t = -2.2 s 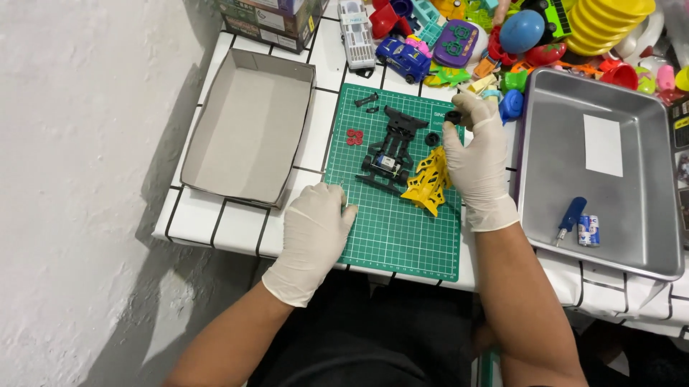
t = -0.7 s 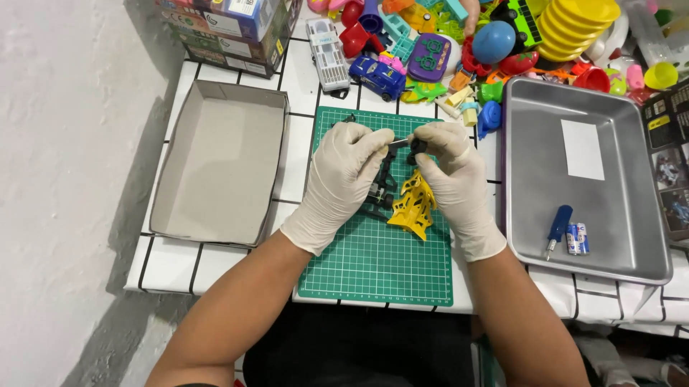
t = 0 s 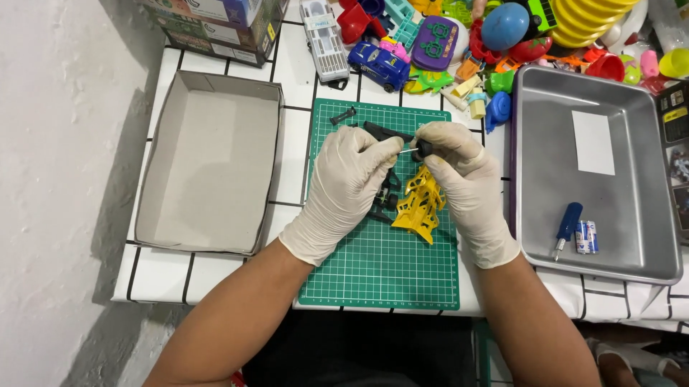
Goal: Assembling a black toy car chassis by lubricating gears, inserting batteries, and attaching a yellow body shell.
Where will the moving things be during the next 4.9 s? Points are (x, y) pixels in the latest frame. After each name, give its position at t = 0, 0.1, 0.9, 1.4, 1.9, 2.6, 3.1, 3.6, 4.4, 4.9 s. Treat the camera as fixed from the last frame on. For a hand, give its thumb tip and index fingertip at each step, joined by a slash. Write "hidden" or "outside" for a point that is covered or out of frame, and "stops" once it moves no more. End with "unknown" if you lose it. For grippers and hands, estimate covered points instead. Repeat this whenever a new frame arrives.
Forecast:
black toy car chassis: (389, 183) (389, 183) (389, 183) (389, 183) (383, 176) (384, 170) (383, 155) (385, 155) (395, 154) (401, 154)
black toy wheel: (423, 148) (423, 149) (419, 152) (414, 157) (463, 132) (469, 133) (466, 139) (454, 144) (437, 132) (434, 133)
thin metal axle: (408, 151) (408, 151) (404, 155) (403, 160) (431, 134) (440, 136) (437, 137) (427, 136) stops
left hand: (390, 146)/(404, 140) (388, 147)/(403, 140) (388, 146)/(393, 149) (394, 158)/(394, 162) (375, 140)/(373, 139) (369, 159)/(359, 164) (362, 140)/(361, 148) (364, 138)/(364, 145) (382, 141)/(380, 135) (391, 145)/(388, 135)
right hand: (426, 154)/(427, 134) (427, 154)/(427, 134) (419, 157)/(416, 138) (416, 162)/(415, 144) (459, 133)/(461, 116) (464, 141)/(465, 121) (462, 140)/(464, 128) (448, 144)/(454, 131) (436, 136)/(444, 119) (434, 137)/(441, 120)

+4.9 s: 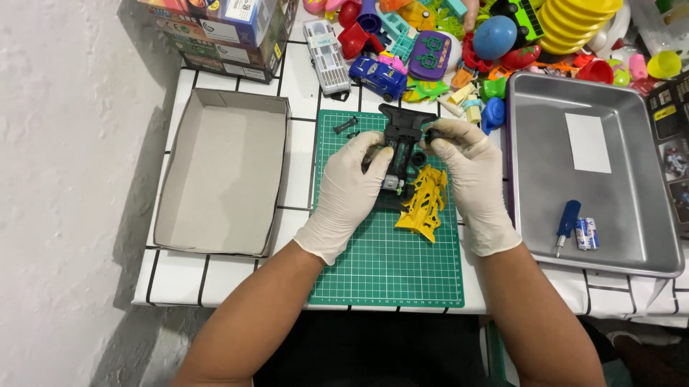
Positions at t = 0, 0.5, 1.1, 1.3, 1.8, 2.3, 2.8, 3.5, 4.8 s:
black toy car chassis: (401, 156) (402, 155) (410, 157) (436, 153) (473, 140) (437, 153) (428, 156) (425, 154) (422, 156)
black toy wheel: (432, 135) (432, 135) (435, 132) (462, 125) (510, 115) (467, 124) (461, 128) (459, 127) (454, 128)
black toy wheel: (419, 158) (419, 158) hidden hidden hidden (390, 125) (398, 125) stops
thin metal axle: (423, 134) (424, 133) hidden hidden hidden hidden (409, 132) (409, 129) hidden
left hand: (391, 148)/(388, 139) (391, 147)/(388, 138) (404, 150)/(399, 142) (434, 151)/(426, 139) (422, 160)/(421, 152) (382, 122)/(387, 116) (389, 127)/(390, 127) (393, 127)/(390, 123) (404, 134)/(396, 128)
right hand: (432, 139)/(437, 123) (434, 139)/(440, 123) (419, 144)/(440, 122) (449, 132)/(468, 121) (500, 119)/(513, 117) (450, 129)/(471, 122) (440, 133)/(460, 129) (439, 131)/(458, 130) (434, 133)/(453, 134)

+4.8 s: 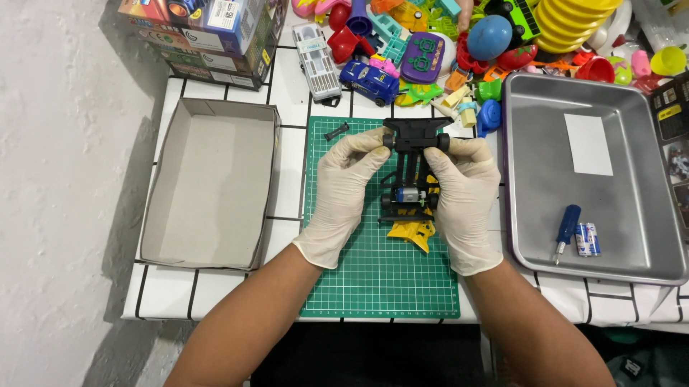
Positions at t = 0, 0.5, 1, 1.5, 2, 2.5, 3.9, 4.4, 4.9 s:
black toy car chassis: (410, 170) (410, 172) (413, 173) (423, 165) (420, 168) (420, 169) (411, 178) (356, 191) (355, 214)
black toy wheel: (444, 141) (440, 143) (441, 144) (457, 137) (450, 139) (449, 140) (442, 155) hidden hidden
black toy wheel: (389, 140) (387, 143) (390, 144) (404, 136) (397, 139) (397, 139) (413, 138) (345, 156) (343, 186)
left hand: (391, 147)/(383, 141) (389, 149)/(380, 144) (394, 152)/(384, 147) (402, 154)/(389, 126) (416, 172)/(416, 159) (417, 172)/(416, 162) (377, 155)/(389, 148) (313, 210)/(312, 207) (325, 196)/(321, 191)
right hand: (423, 146)/(443, 147) (425, 149)/(442, 147) (424, 151)/(442, 149) (442, 142)/(462, 141) (438, 145)/(477, 137) (436, 147)/(477, 136) (427, 155)/(441, 126) (371, 169)/(373, 144) (370, 190)/(372, 168)

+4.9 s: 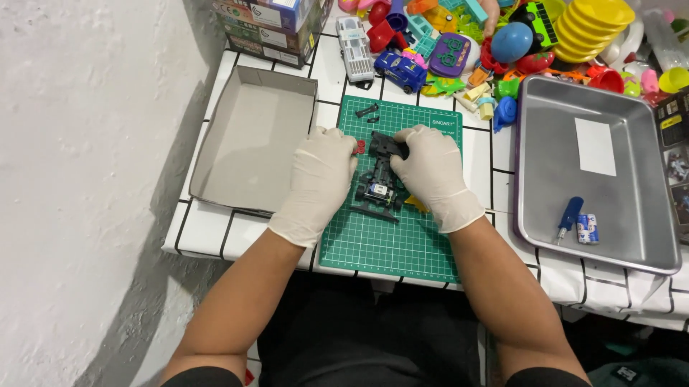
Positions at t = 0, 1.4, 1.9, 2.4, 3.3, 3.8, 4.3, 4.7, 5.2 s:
small red roller: (361, 143) (361, 143) (361, 143) (361, 143) (361, 143) (361, 143) (367, 136) (373, 129) (380, 129)
left hand: (355, 158)/(353, 153) (403, 133)/(405, 118) (397, 155)/(398, 144) (401, 154)/(395, 144) (398, 160)/(401, 139) (356, 124)/(357, 120) (353, 143)/(350, 141) (370, 132)/(373, 128) (376, 137)/(378, 129)
right hand: (395, 157)/(399, 139) (410, 138)/(401, 123) (423, 145)/(413, 134) (417, 148)/(408, 136) (422, 145)/(417, 130) (409, 155)/(405, 148) (412, 157)/(409, 150) (404, 148)/(399, 130) (383, 143)/(378, 130)

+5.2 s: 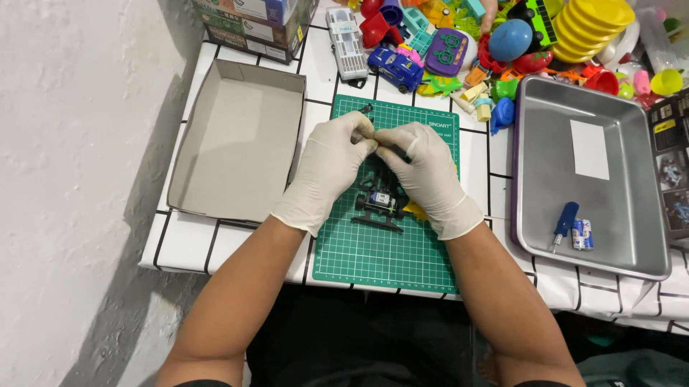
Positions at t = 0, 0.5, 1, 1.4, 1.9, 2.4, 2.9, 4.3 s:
left hand: (372, 145)/(375, 136) (367, 137)/(358, 139) (376, 146)/(354, 156) (378, 148)/(363, 154) (372, 159)/(361, 160) (353, 150)/(350, 148) (395, 190)/(395, 175) (388, 229)/(391, 196)
right hand: (379, 150)/(374, 137) (386, 138)/(378, 126) (370, 137)/(360, 130) (381, 141)/(372, 133) (390, 143)/(384, 135) (391, 152)/(385, 142) (392, 195)/(387, 180) (399, 247)/(409, 235)

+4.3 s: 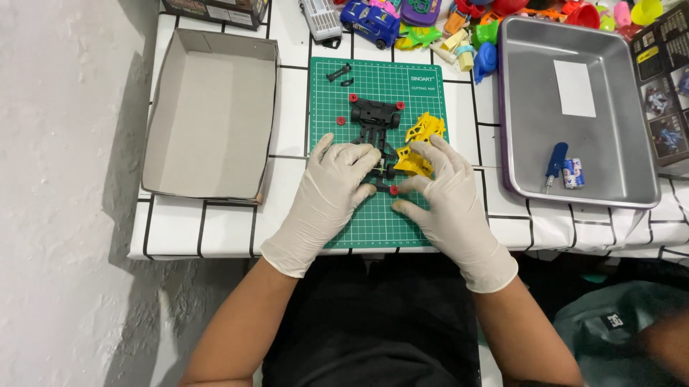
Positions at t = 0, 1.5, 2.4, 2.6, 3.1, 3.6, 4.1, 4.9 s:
small red roller: (340, 120) hidden (345, 185) (345, 186) stops
left hand: (379, 190)/(379, 155) (361, 219)/(358, 208) (337, 195)/(333, 190) (340, 194)/(334, 193) (343, 194)/(338, 193) (340, 194)/(338, 190) (325, 170)/(325, 159) (367, 181)/(364, 177)
right hand: (393, 205)/(401, 192) (359, 219)/(353, 208) (343, 190)/(342, 180) (343, 191)/(341, 180) (353, 201)/(361, 191) (367, 197)/(369, 174) (374, 192)/(377, 163) (377, 200)/(384, 185)

